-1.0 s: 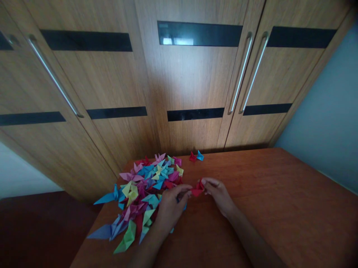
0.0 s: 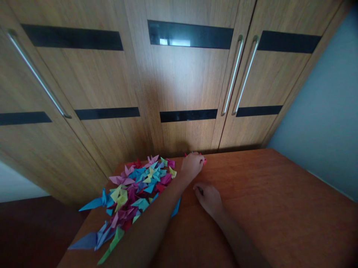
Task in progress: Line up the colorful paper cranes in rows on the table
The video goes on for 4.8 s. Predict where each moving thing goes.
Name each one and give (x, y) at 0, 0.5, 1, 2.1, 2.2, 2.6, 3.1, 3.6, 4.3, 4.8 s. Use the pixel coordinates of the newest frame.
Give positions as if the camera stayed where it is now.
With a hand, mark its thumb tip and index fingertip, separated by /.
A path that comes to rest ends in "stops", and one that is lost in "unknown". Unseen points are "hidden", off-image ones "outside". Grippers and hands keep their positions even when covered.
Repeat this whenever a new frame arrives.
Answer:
right hand: (199, 189)/(194, 190) (199, 189)/(194, 189) (198, 188)/(194, 189) (198, 188)/(195, 191) (198, 189)/(195, 191) (203, 173)/(203, 171) (203, 161)/(204, 159) stops

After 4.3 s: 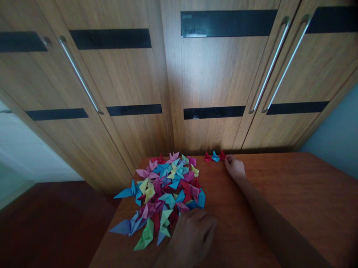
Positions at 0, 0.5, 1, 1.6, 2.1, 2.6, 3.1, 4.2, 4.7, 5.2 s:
right hand: (226, 160)/(225, 158) (227, 159)/(226, 157) (220, 162)/(218, 157) (220, 160)/(218, 158) (220, 161)/(217, 158) (221, 160)/(219, 159) (220, 161)/(218, 158) (231, 159)/(229, 157) (224, 160)/(222, 159) (224, 160)/(222, 159)

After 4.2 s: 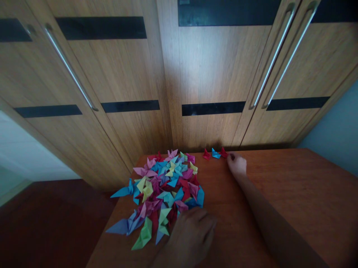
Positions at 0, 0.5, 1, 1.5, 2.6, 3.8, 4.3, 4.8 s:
pink paper crane: (181, 206) (181, 206) (181, 206) (181, 206) (181, 206) hidden (211, 187) (211, 191)
left hand: (209, 227)/(214, 231) (209, 226)/(214, 230) (209, 227)/(214, 230) (209, 226)/(213, 230) (210, 226)/(214, 231) (177, 196)/(182, 196) (201, 190)/(206, 189) (203, 195)/(206, 195)
right hand: (230, 156)/(228, 154) (223, 157)/(221, 156) (223, 157)/(220, 156) (225, 155)/(226, 153) (226, 156)/(227, 153) (224, 180)/(220, 179) (218, 186)/(213, 183) (216, 188)/(213, 191)

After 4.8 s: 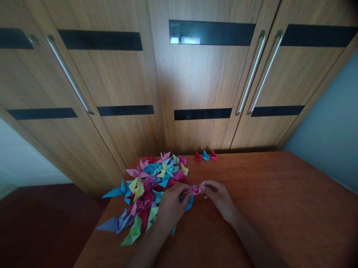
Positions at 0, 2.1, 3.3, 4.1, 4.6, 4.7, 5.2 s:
pink paper crane: (197, 190) hidden (221, 156) stops
right hand: (202, 187)/(199, 190) (212, 185)/(209, 187) (224, 160)/(224, 156) (225, 158)/(226, 158) (224, 158)/(225, 157) (224, 158)/(225, 157) (227, 160)/(228, 159)

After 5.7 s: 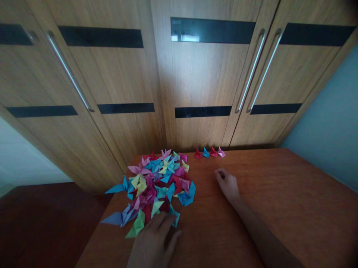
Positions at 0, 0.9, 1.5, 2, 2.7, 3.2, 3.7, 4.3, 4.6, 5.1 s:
mint green paper crane: (175, 217) (197, 191) (200, 186) (216, 169) (230, 153) stops
left hand: (172, 230)/(177, 221) (187, 197)/(194, 191) (194, 184)/(197, 183) (192, 192)/(197, 186) (195, 216)/(205, 214) (195, 219)/(206, 215) (195, 219)/(206, 216) (163, 214)/(164, 192) (165, 216)/(170, 197) (167, 197)/(174, 190)
right hand: (217, 171)/(216, 172) (208, 183)/(201, 181) (204, 186)/(203, 186) (224, 172)/(222, 172) (232, 157)/(234, 158) (231, 156)/(233, 157) (231, 158)/(234, 159) (225, 173)/(225, 174) (208, 183)/(206, 181) (192, 190)/(188, 181)

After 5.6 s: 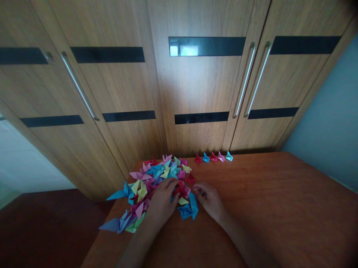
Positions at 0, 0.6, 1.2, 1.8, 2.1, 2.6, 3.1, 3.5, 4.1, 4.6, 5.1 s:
red paper crane: hidden hidden (203, 188) (200, 189) (209, 177) (245, 160) (237, 157) stops
left hand: (176, 193)/(181, 182) (174, 191)/(176, 192) (194, 189)/(196, 190) (194, 191)/(195, 191) (192, 189)/(195, 186) (199, 199)/(204, 197) (197, 199)/(205, 198) (197, 200)/(205, 199) (197, 200)/(204, 198) (174, 188)/(179, 179) (177, 193)/(185, 180)
right hand: (197, 191)/(192, 189) (197, 190)/(194, 190) (208, 186)/(205, 185) (204, 190)/(204, 192) (217, 180)/(215, 181) (245, 165)/(249, 166) (239, 160)/(242, 161) (238, 160)/(242, 161) (238, 160)/(243, 162) (239, 167)/(240, 170) (204, 182)/(205, 186)

